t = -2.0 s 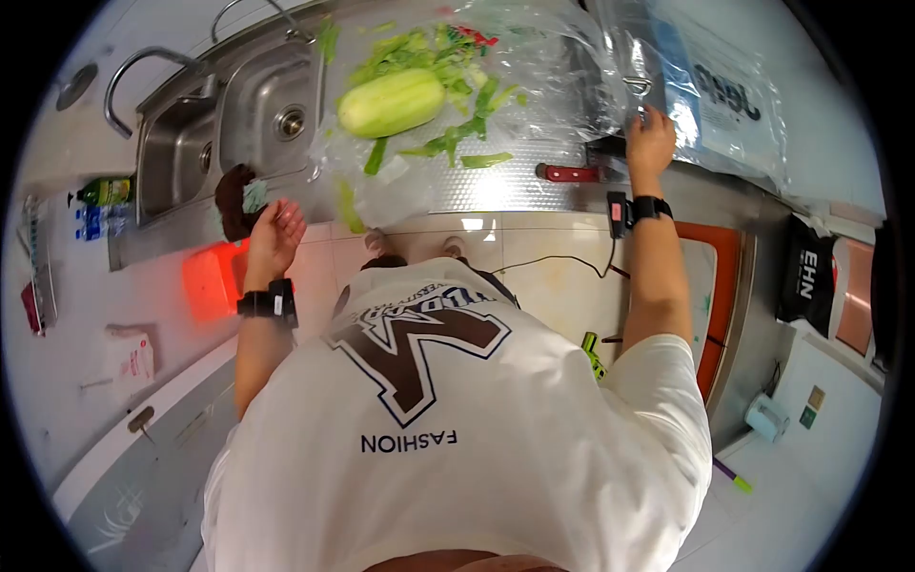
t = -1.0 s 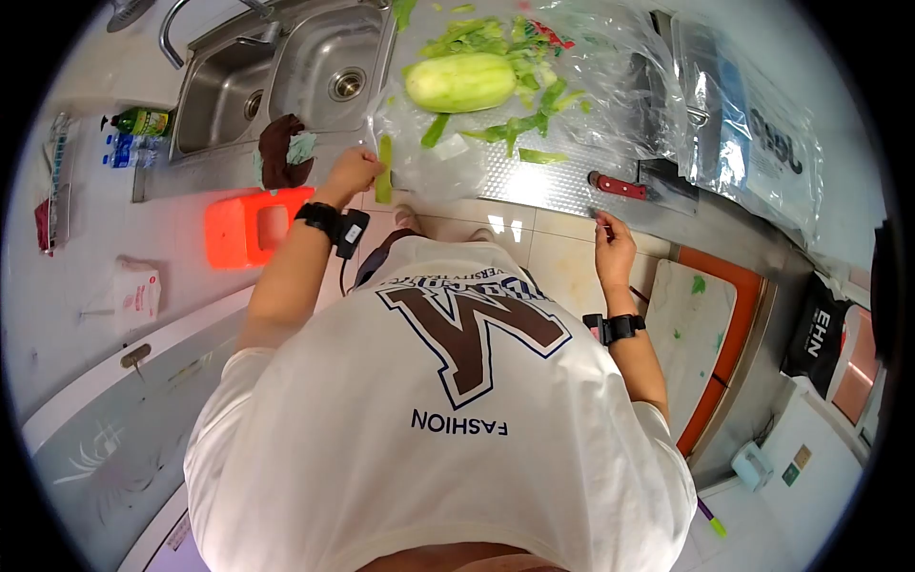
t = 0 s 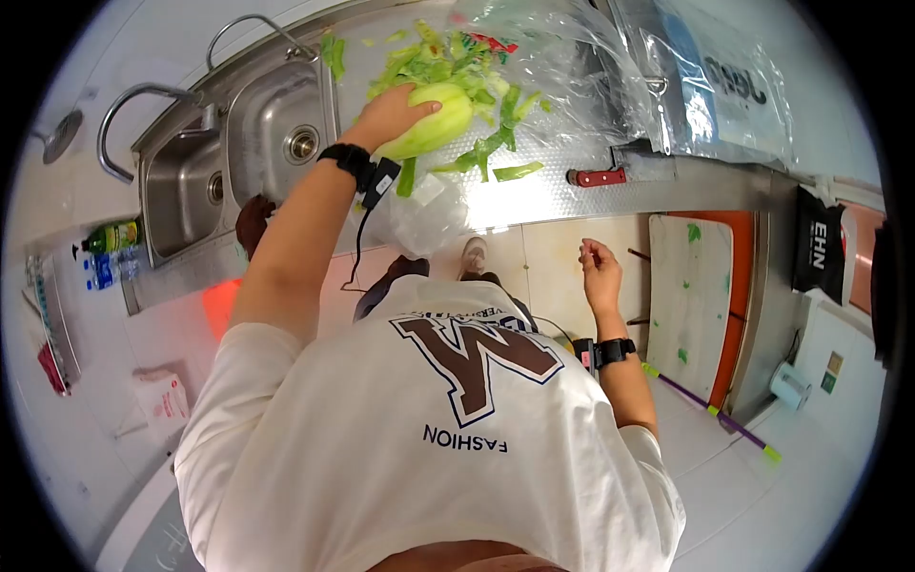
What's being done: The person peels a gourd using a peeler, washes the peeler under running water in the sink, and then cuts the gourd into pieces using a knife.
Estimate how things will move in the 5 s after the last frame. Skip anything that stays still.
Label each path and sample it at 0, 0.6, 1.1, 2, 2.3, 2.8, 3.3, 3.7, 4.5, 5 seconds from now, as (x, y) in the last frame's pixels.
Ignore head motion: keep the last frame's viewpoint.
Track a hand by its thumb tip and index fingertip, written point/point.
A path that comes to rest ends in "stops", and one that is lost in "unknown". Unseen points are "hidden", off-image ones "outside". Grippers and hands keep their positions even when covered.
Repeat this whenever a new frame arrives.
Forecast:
peeled pale green gourd: (425, 120) (446, 150) stops
cleaver with red handle: (631, 173) (624, 178) (623, 262) (515, 154) (517, 150) (511, 141) (547, 106) (500, 121) (528, 94) (534, 90)
left hand: (436, 107)/(411, 84) (456, 173)/(440, 113) (458, 169)/(436, 115) (461, 173)/(437, 123) (461, 171)/(443, 119) (458, 171)/(444, 118) (456, 167)/(437, 118) stops
right hand: (585, 251)/(586, 241) (612, 165)/(640, 185) (621, 276)/(630, 261) (526, 185)/(528, 175) (533, 184)/(533, 175) (524, 177)/(525, 166) (558, 142)/(565, 143) (518, 155)/(521, 153) (545, 138)/(549, 130) (550, 132)/(554, 127)

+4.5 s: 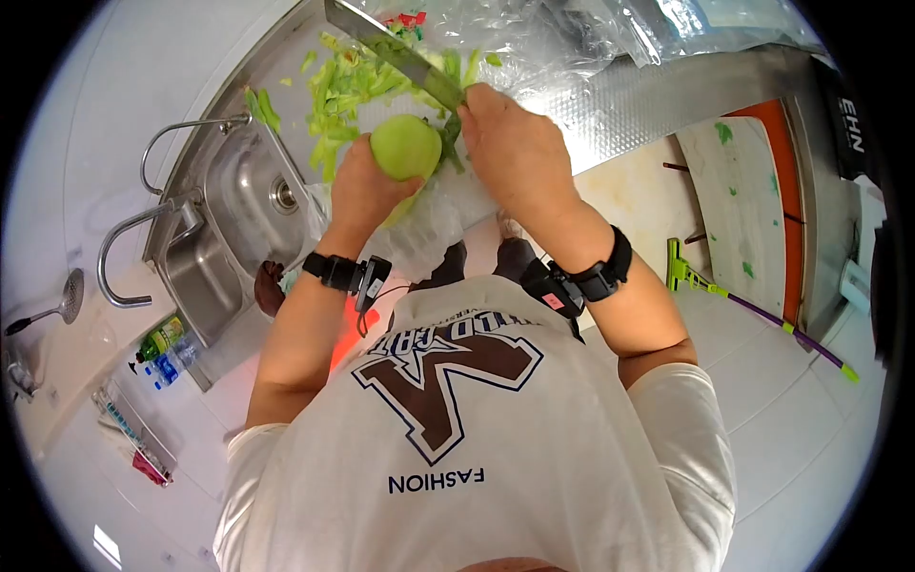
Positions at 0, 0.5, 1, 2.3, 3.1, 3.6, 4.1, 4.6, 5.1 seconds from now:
peeled pale green gourd: (403, 157) (403, 157) (401, 159) (381, 168) (377, 164) (387, 150) stops
cleaver with red handle: (432, 83) (435, 75) (429, 84) (506, 80) (515, 115) (436, 114) (418, 127) (435, 91) (413, 103)
left hand: (416, 179)/(373, 139) (416, 179)/(370, 138) (414, 181)/(368, 138) (395, 179)/(356, 137) (376, 201)/(361, 136) (402, 183)/(360, 130) (400, 180)/(356, 129) unknown
right hand: (478, 124)/(479, 113) (479, 117)/(482, 107) (475, 126)/(476, 120) (527, 96)/(542, 96) (539, 135)/(549, 136) (470, 143)/(478, 141) (443, 150)/(444, 143) (475, 125)/(473, 120) (453, 139)/(450, 132)

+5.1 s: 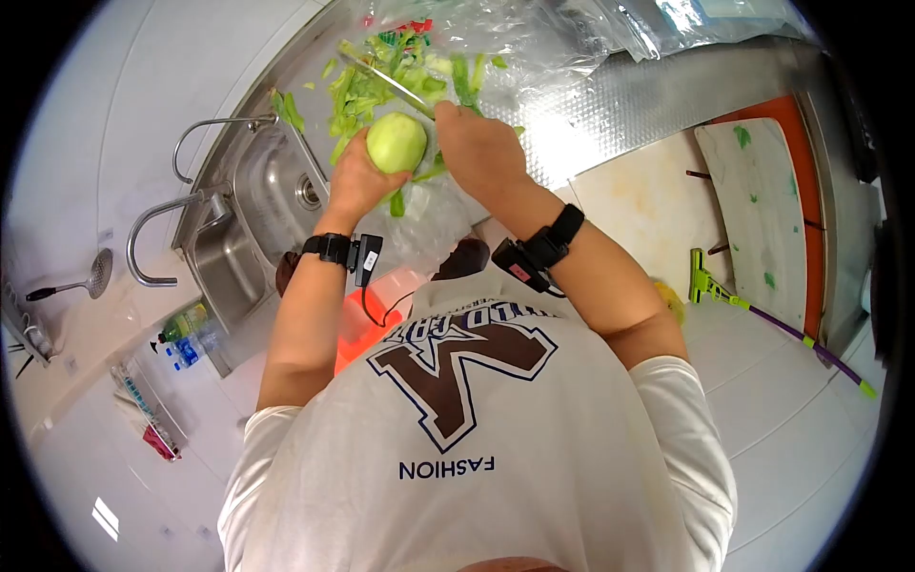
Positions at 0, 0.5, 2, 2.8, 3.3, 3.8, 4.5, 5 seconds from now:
peeled pale green gourd: (396, 144) (397, 144) (397, 147) (398, 147) (421, 168) stops
cleaver with red handle: (415, 102) (410, 101) (388, 90) (412, 100) (452, 101) (444, 135) (421, 129) (518, 88)
left hand: (407, 174)/(368, 127) (407, 175)/(367, 128) (409, 177)/(368, 132) (408, 177)/(369, 131) (432, 204)/(389, 145) (431, 194)/(384, 139) (430, 196)/(389, 142) (426, 199)/(388, 141)
right hand: (451, 134)/(449, 127) (450, 136)/(450, 132) (428, 133)/(428, 125) (450, 130)/(449, 127) (477, 124)/(490, 125) (473, 158)/(473, 154) (449, 149)/(449, 144) (533, 110)/(542, 116)

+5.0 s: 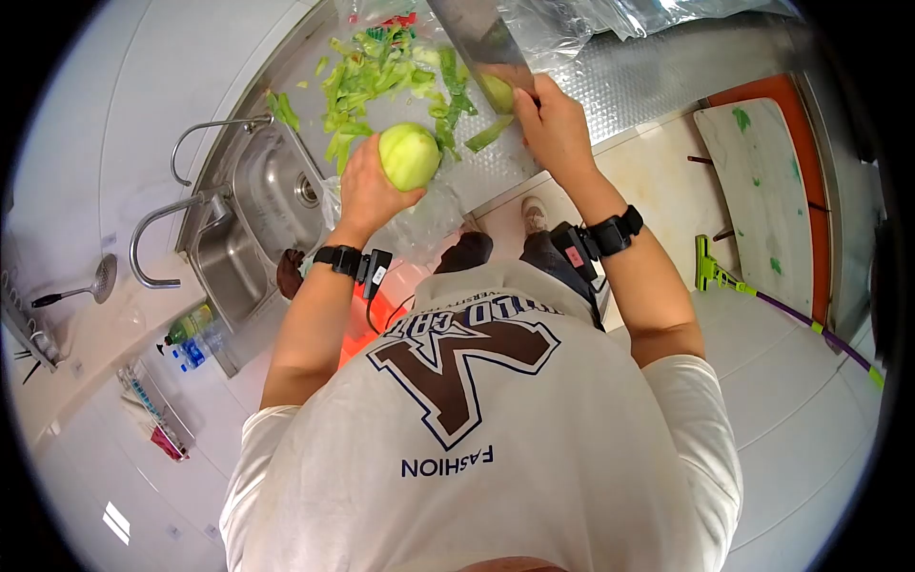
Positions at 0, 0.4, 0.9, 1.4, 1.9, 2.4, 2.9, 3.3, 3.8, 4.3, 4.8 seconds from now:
peeled pale green gourd: (407, 157) (381, 153) (397, 150) (397, 150) (397, 150) (397, 150) (397, 150) (397, 150) (397, 150) (397, 150) (392, 142)
cleaver with red handle: (499, 71) (543, 107) (566, 123) (482, 110) (380, 154) (377, 156) (375, 152) (368, 154) (395, 148) (363, 145) (386, 142)
left hand: (417, 188)/(377, 133) (383, 128)/(370, 129) (316, 204)/(315, 202) (306, 249)/(305, 240) (320, 197)/(277, 171) (340, 158)/(341, 153) (348, 160)/(342, 159) (344, 160)/(341, 158) (357, 156)/(350, 153) (337, 151)/(334, 150) (342, 146)/(344, 147)
right hand: (515, 92)/(526, 98) (558, 130)/(562, 132) (583, 146)/(590, 145) (508, 141)/(509, 130) (439, 161)/(430, 144) (411, 168)/(400, 150) (405, 165)/(397, 151) (386, 159)/(383, 151) (429, 161)/(425, 143) (386, 156)/(382, 146) (421, 149)/(428, 138)

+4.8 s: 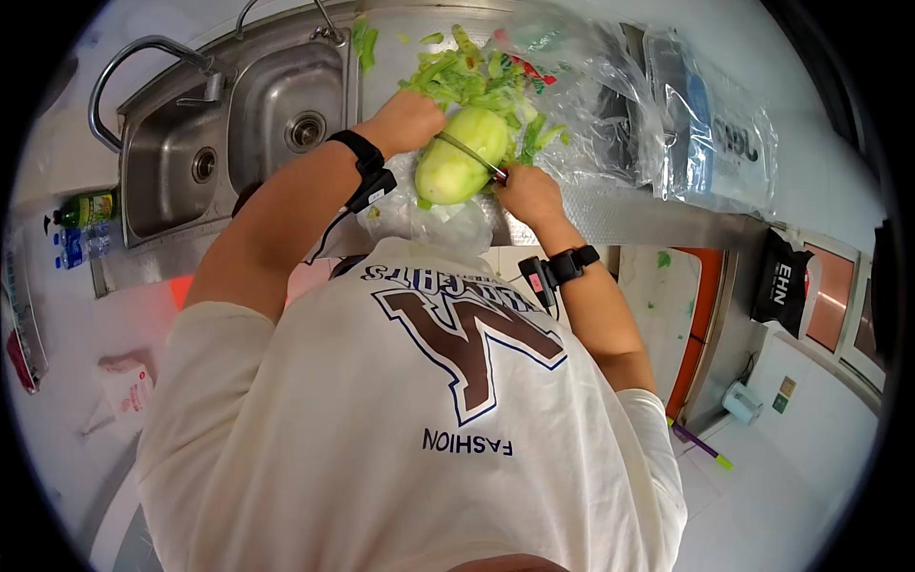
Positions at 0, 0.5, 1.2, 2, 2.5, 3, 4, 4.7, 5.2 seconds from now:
peeled pale green gourd: (462, 154) (521, 177) (527, 180) (534, 170) (533, 172) (541, 170) (547, 161) (521, 167) (520, 169)
cleaver with red handle: (473, 156) (537, 184) (542, 187) (550, 178) (549, 177) (556, 176) (549, 176) (630, 202) (645, 225)
left hand: (428, 128)/(426, 129) (493, 145)/(492, 146) (505, 146)/(505, 148) (515, 137)/(512, 138) (513, 140)/(512, 141) (536, 150)/(556, 125) (534, 197)/(529, 136) (525, 199)/(524, 132) (523, 204)/(528, 137)
right hand: (502, 184)/(507, 178) (555, 204)/(555, 205) (562, 212)/(559, 214) (570, 203)/(568, 206) (570, 203)/(568, 206) (567, 207)/(565, 206) (563, 220)/(562, 219) (637, 221)/(611, 240) (657, 251)/(624, 260)

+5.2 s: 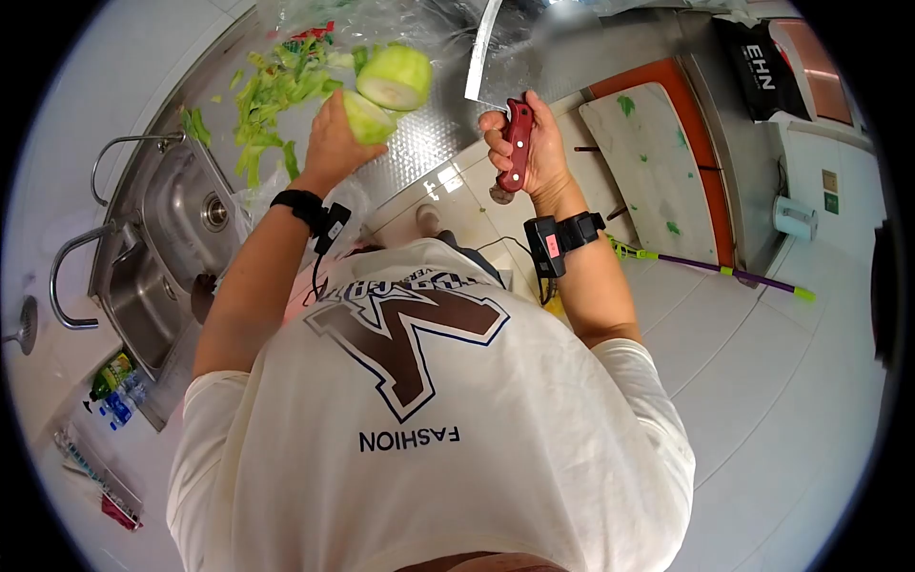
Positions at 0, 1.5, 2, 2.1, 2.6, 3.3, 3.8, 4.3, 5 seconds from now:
peeled pale green gourd: (363, 119) (351, 155) (343, 152) (339, 144) (362, 135) (365, 134) (366, 137) (364, 138) (345, 145)
cleaver with red handle: (483, 74) (512, 97) (499, 103) (496, 105) (487, 116) (494, 122) (427, 126) (424, 141) (366, 141)
left hand: (380, 146)/(336, 91) (345, 163)/(315, 145) (328, 155)/(333, 156) (322, 150)/(332, 150) (341, 147)/(329, 139) (355, 162)/(335, 138) (350, 166)/(338, 156) (358, 176)/(342, 121) (314, 119)/(326, 106)
right hand: (528, 91)/(486, 127) (519, 125)/(516, 138) (509, 131)/(508, 143) (507, 134)/(505, 144) (500, 142)/(498, 149) (510, 151)/(509, 157) (461, 156)/(467, 155) (451, 176)/(458, 177) (390, 162)/(405, 164)

